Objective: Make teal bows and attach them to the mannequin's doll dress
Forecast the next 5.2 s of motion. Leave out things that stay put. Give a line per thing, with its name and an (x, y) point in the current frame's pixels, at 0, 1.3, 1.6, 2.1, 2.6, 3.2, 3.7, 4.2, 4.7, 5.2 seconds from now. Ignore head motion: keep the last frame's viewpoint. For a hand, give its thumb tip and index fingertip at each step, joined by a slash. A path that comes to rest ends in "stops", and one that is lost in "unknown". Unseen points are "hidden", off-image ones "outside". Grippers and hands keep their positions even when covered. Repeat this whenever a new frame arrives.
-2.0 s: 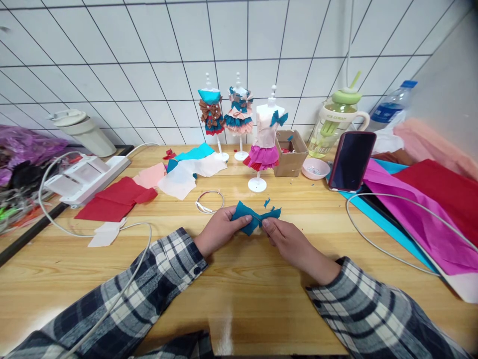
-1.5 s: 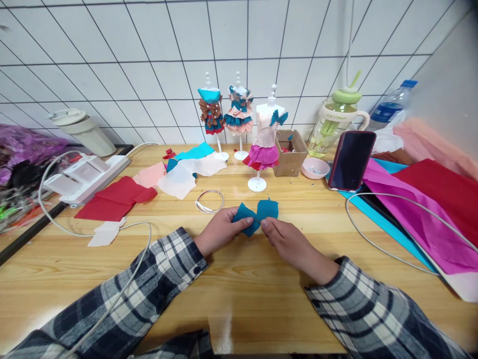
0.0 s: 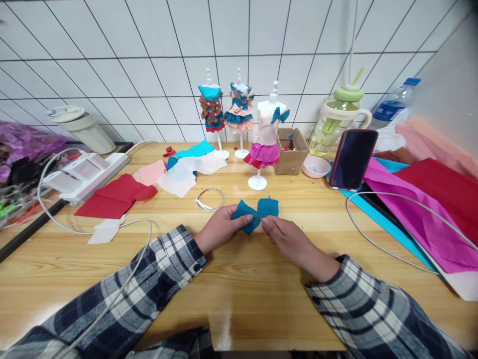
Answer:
teal crepe paper piece: (246, 216) (249, 220) (253, 221) (253, 224) (249, 228) (252, 228) (256, 232) stops
left hand: (257, 218)/(255, 221) (258, 223)/(255, 227) (256, 218)/(254, 220) (258, 221)/(253, 224) (258, 221)/(252, 225) (258, 221)/(254, 225) (259, 224)/(254, 230) (258, 222)/(257, 229) stops

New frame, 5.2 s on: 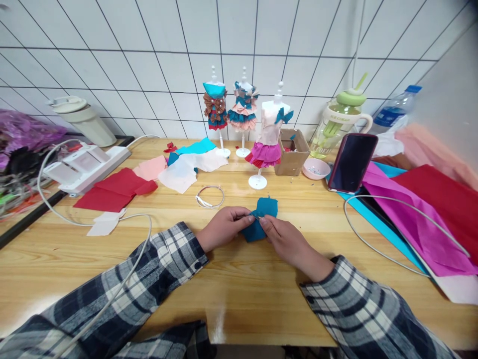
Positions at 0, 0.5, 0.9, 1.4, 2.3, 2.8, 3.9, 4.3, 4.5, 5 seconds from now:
teal crepe paper piece: (254, 229) (253, 229) (250, 223) (244, 215) (254, 200) stops
teal crepe paper piece: (267, 206) (267, 206) (267, 206) (244, 189) stops
coil of white wire: (210, 196) (210, 196) (210, 196) (210, 196) (211, 196) (202, 183) (242, 202) (243, 214) (240, 207) (242, 212)
black thread snips: hidden hidden hidden (298, 140) (259, 218) (267, 208) (264, 197) (265, 199) stops
left hand: (257, 219)/(256, 227) (257, 219)/(256, 227) (251, 213)/(256, 211) (241, 212)/(250, 206) (217, 203)/(216, 198) (203, 184)/(203, 188) (245, 213)/(234, 206) (255, 224)/(254, 224) (248, 216)/(250, 222) (249, 233)/(254, 198)
right hand: (260, 219)/(266, 234) (261, 218)/(267, 235) (273, 209)/(274, 225) (302, 136)/(295, 148) (255, 223)/(253, 220) (263, 212)/(259, 199) (265, 208)/(261, 190) (256, 220)/(251, 207) (258, 219)/(249, 207) (250, 225)/(249, 219)

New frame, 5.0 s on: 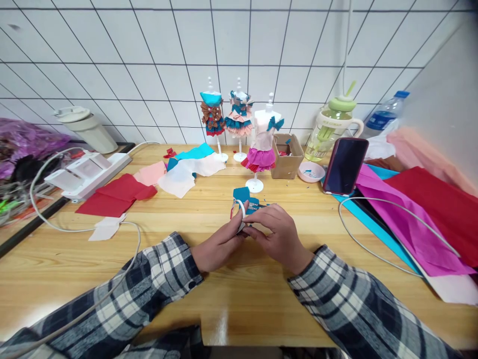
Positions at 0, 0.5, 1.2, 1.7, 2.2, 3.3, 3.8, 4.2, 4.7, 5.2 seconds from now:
coil of white wire: (238, 215) (239, 216) (236, 210) (231, 211) (237, 220) (228, 207) (234, 209) (236, 211) (238, 212) (240, 214)
black thread snips: (259, 206) (259, 206) (259, 206) (259, 206) (260, 206) (268, 197) (258, 210) (252, 216) (253, 216) (251, 220)
left hand: (244, 236)/(249, 202) (245, 236)/(253, 205) (249, 224)/(250, 229) (245, 229)/(245, 232) (243, 220)/(237, 230) (230, 204)/(229, 212) (236, 217)/(234, 224) (236, 221)/(238, 225) (238, 223)/(238, 228) (240, 225)/(239, 230)
right hand: (246, 228)/(244, 223) (248, 227)/(244, 227) (248, 225)/(247, 225) (254, 220)/(253, 223) (262, 209)/(260, 208) (270, 208)/(268, 203) (259, 212)/(256, 218) (256, 216)/(253, 225) (258, 214)/(255, 225) (254, 218)/(254, 227)

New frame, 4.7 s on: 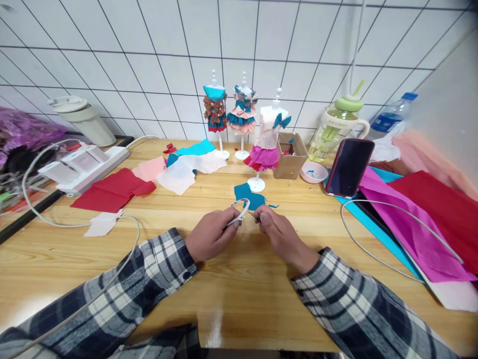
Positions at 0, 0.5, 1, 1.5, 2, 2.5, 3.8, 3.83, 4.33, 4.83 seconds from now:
teal crepe paper piece: (255, 200) (255, 200) (255, 200) (255, 200) (255, 200) (258, 201) (251, 216) stops
coil of white wire: (240, 211) (242, 213) (242, 216) (235, 207) (210, 214) hidden (201, 195) stops
black thread snips: (255, 216) (254, 220) (253, 222) (271, 202) (295, 203) (305, 207) stops
small crumpled teal scrap: (231, 221) (231, 221) (231, 221) (231, 221) (231, 221) (223, 198) stops
left hand: (239, 223)/(239, 228) (241, 225)/(240, 230) (240, 228)/(242, 231) (233, 216)/(233, 220) (222, 205)/(218, 197) (221, 203)/(224, 196) (245, 228)/(245, 231) stops
right hand: (261, 214)/(256, 225) (256, 218)/(256, 227) (255, 218)/(255, 229) (273, 202)/(272, 206) (292, 205)/(296, 203) (268, 220)/(256, 215) (252, 232)/(254, 231) (252, 232)/(254, 231) stops

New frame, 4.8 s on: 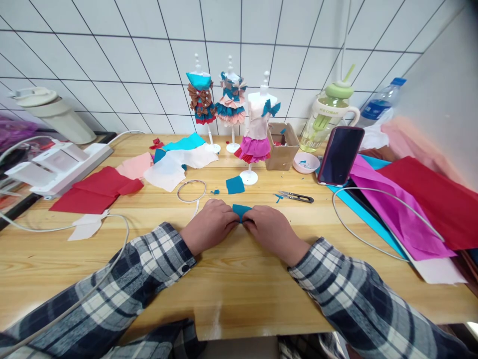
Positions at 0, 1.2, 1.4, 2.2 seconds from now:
teal crepe paper piece: (241, 211) (240, 218) (240, 219) (240, 222)

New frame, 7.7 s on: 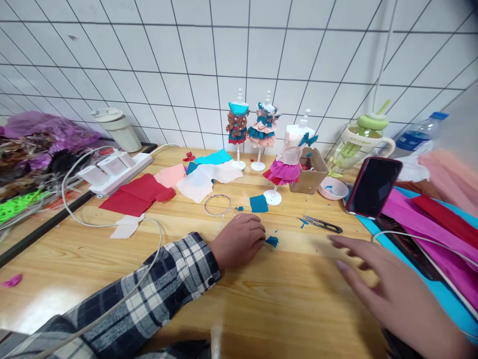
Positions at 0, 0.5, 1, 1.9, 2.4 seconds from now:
teal crepe paper piece: (270, 241) (273, 236) (272, 237) (271, 235) (268, 226)
short wire piece with teal bit: (303, 222) (303, 222) (303, 222) (302, 220) (282, 230)
left hand: (266, 242)/(265, 242) (266, 239)/(265, 240) (266, 241)/(266, 240) (264, 237)/(264, 239) (261, 230)/(263, 232)
right hand: (342, 264)/(335, 242) (272, 242)/(271, 222) (274, 238)/(270, 237) (304, 213)/(305, 217) (290, 228)/(286, 229)

